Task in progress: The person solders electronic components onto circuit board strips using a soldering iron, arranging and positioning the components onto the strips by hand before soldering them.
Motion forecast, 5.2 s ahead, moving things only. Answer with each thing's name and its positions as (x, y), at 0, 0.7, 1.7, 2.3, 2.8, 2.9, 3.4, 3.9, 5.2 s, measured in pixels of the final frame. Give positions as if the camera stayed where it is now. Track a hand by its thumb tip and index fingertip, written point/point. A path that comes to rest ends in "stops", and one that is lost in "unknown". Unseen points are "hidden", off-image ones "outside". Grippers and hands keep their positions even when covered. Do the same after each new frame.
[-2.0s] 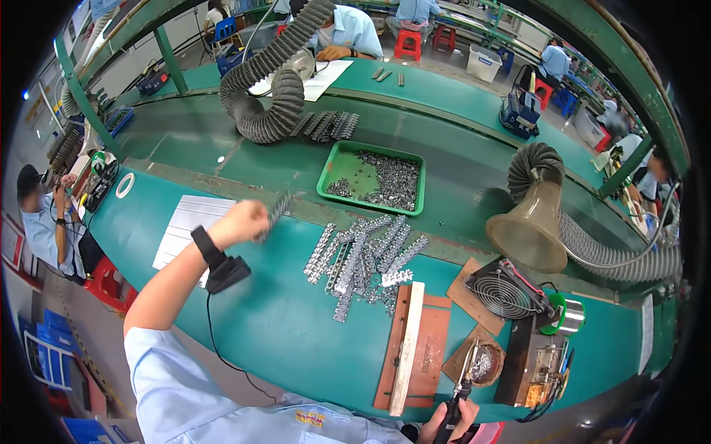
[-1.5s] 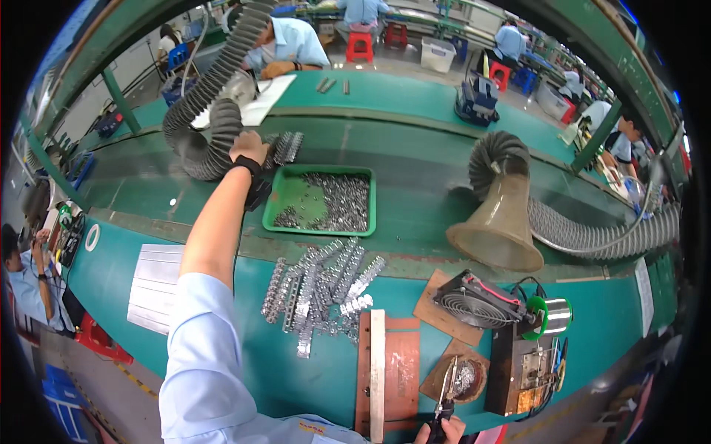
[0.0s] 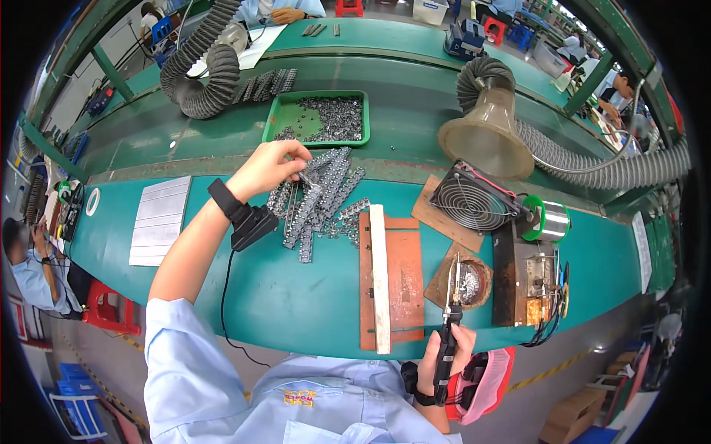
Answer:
black soldering iron with solder feed tube: (451, 322) (449, 321) (450, 323) (452, 322) (452, 322) (452, 322) (438, 316) (412, 308) (412, 310)
gray circuit board strip: (302, 180) (299, 201) (367, 294) stops
left hand: (302, 169)/(304, 161) (297, 215)/(288, 202) (360, 290)/(362, 272) (370, 298)/(361, 284) (365, 298)/(360, 290) (366, 298)/(360, 292) (374, 298)/(362, 310) (375, 301)/(363, 311) (364, 365)/(378, 309)
right hand: (434, 335)/(453, 327) (433, 336)/(452, 328) (433, 336)/(454, 328) (434, 336)/(455, 327) (433, 337)/(455, 328) (433, 338)/(455, 328) (417, 334)/(438, 324) (385, 329)/(401, 316) (387, 323)/(402, 313)

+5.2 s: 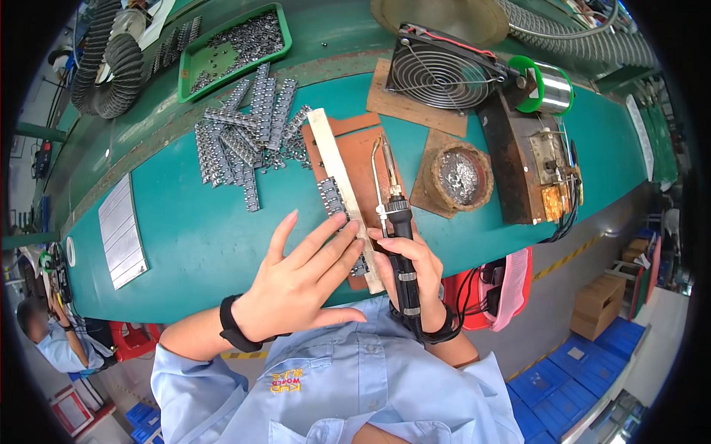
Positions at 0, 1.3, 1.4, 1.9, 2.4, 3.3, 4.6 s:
left hand: (360, 311)/(355, 239) (299, 174)/(309, 149) (302, 177)/(313, 151) (317, 176)/(320, 159) (289, 180)/(294, 166) (226, 72)/(218, 76) (234, 54)/(230, 87)
right hand: (375, 252)/(386, 236) (389, 251)/(396, 241) (390, 251)/(397, 242) (391, 251)/(398, 241) (389, 251)/(396, 242) (392, 251)/(399, 242) (395, 247)/(400, 238)

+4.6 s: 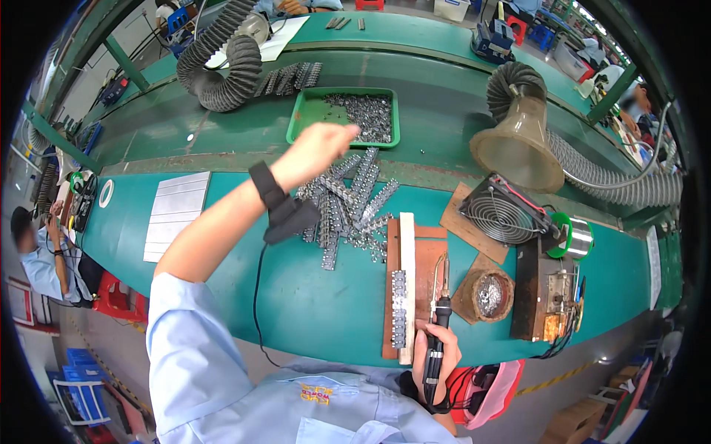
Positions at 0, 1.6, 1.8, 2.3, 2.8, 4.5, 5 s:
black soldering iron with solder feed tube: (441, 322) (439, 322) (439, 321) (437, 322) (438, 321) (433, 336) (430, 333)
small electronic component: hidden (354, 269) (368, 272) (386, 273) stops
left hand: (356, 133)/(339, 157) (352, 272)/(360, 267) (362, 279)/(369, 273) (377, 276)/(380, 275) (380, 276)/(382, 269) (384, 276)/(383, 285) (384, 276)/(383, 285)
right hand: (423, 333)/(431, 328) (421, 334)/(429, 327) (421, 334)/(429, 327) (415, 337)/(426, 329) (411, 343)/(424, 332) (424, 368)/(446, 334) (423, 366)/(442, 331)

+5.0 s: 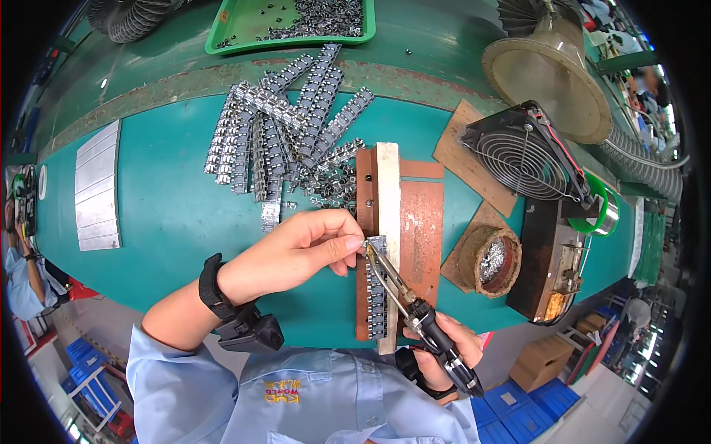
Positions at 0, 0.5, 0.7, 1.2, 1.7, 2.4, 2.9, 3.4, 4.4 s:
black soldering iron with solder feed tube: (421, 315) (425, 314) (427, 317) (421, 318) (442, 308) stops
small electronic component: hidden hidden hidden hidden hidden (303, 227) (343, 250) (354, 249) (355, 251)
right hand: (412, 358)/(437, 314) (418, 357)/(442, 310) (420, 360)/(443, 312) (413, 359)/(439, 314) (420, 345)/(458, 308) (421, 329)/(455, 301) (414, 325)/(450, 306) (419, 334)/(454, 306) (413, 337)/(451, 310)

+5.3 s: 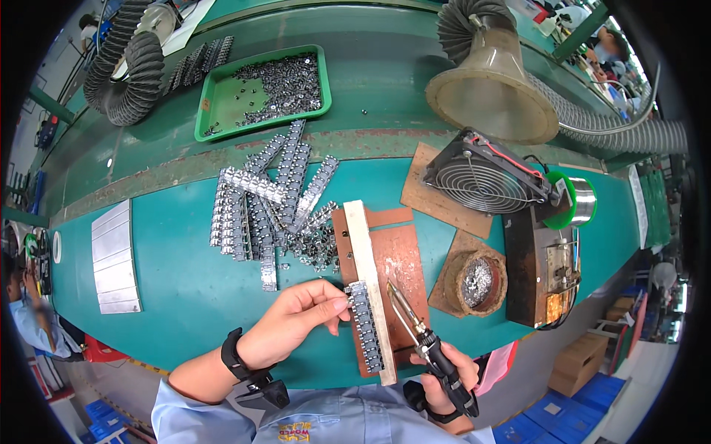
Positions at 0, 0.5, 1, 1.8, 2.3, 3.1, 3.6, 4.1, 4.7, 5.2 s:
black soldering iron with solder feed tube: (430, 346) (424, 344) (408, 352) (410, 353) (491, 358) (418, 357) (412, 354) (413, 357) (448, 356) (485, 350)
right hand: (417, 382)/(442, 343) (412, 374)/(436, 343) (408, 383)/(423, 350) (411, 382)/(424, 347) (460, 385)/(498, 359) (413, 386)/(439, 363) (410, 382)/(436, 358) (411, 385)/(436, 361) (426, 387)/(456, 366) (470, 368)/(496, 352)

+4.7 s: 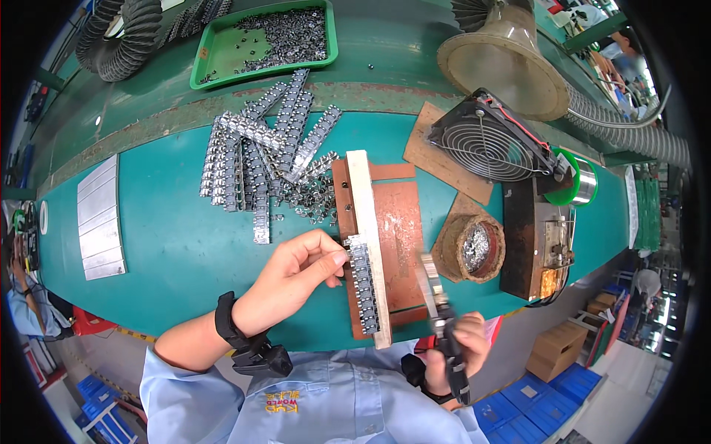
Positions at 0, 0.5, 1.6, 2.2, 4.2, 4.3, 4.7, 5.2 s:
black soldering iron with solder feed tube: (443, 322) (479, 319) (444, 299) (440, 299) (410, 326) (410, 326) (409, 328) (437, 298)
small electronic component: hidden hidden (333, 258) (345, 263) (349, 265) (349, 264) (348, 264) hidden
left hand: (342, 257)/(345, 264) (339, 254)/(342, 264) (327, 258)/(326, 256) (338, 262)/(337, 250) (340, 265)/(335, 254) unknown
right hand: (420, 353)/(452, 333) (463, 337)/(489, 322) (422, 324)/(460, 315) (421, 331)/(455, 315) (406, 358)/(440, 335) (406, 358)/(440, 336) (405, 359)/(438, 336) (421, 338)/(455, 316)

